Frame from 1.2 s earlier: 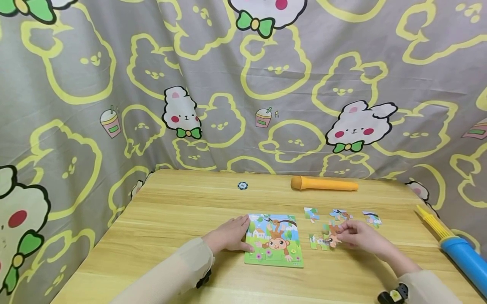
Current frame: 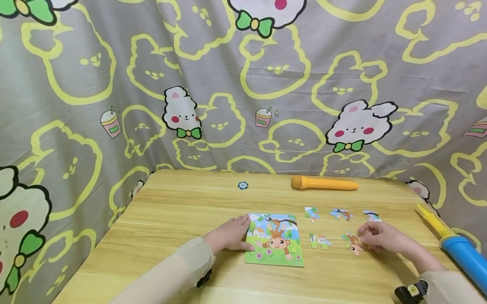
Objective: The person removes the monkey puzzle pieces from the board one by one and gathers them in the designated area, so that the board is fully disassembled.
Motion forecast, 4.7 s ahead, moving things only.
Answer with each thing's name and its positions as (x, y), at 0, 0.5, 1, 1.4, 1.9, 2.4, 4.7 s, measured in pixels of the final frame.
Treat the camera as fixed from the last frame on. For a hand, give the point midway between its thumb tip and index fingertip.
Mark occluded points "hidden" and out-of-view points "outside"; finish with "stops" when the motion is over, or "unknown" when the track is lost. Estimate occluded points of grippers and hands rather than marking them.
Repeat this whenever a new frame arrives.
monkey eye and tree puzzle piece: (291, 239) (291, 239) (291, 239) (291, 239) (291, 239) (290, 237) (340, 228)
right hand: (361, 238) (334, 221) (301, 229) (289, 237) (288, 240) (288, 240) (346, 224)

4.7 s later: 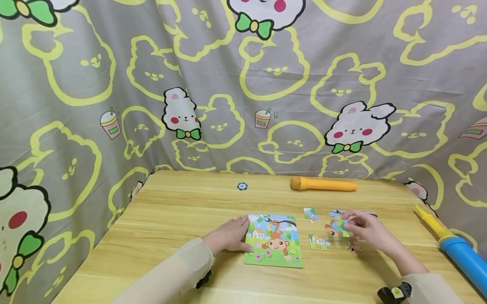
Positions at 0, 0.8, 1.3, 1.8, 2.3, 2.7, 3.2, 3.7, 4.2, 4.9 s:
monkey eye and tree puzzle piece: (339, 228) (385, 245) stops
right hand: (345, 224) (391, 241) unknown

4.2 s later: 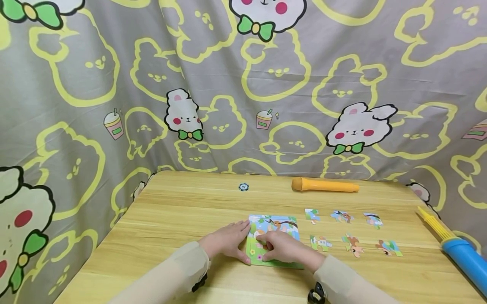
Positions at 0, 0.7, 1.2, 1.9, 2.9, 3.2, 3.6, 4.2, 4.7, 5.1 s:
green flower corner puzzle piece: (257, 253) (258, 252) (259, 248) (305, 255) (330, 285) stops
right hand: (259, 251) (260, 245) (267, 245) (314, 252) (337, 280) (337, 280) (329, 271) (286, 251) (279, 254) (280, 256)

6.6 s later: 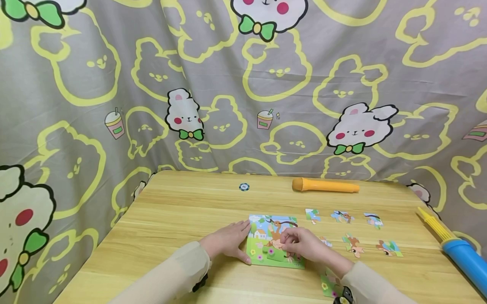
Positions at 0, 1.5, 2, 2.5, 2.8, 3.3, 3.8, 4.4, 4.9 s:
monkey chin and grass puzzle piece: (277, 252) hidden (372, 291) stops

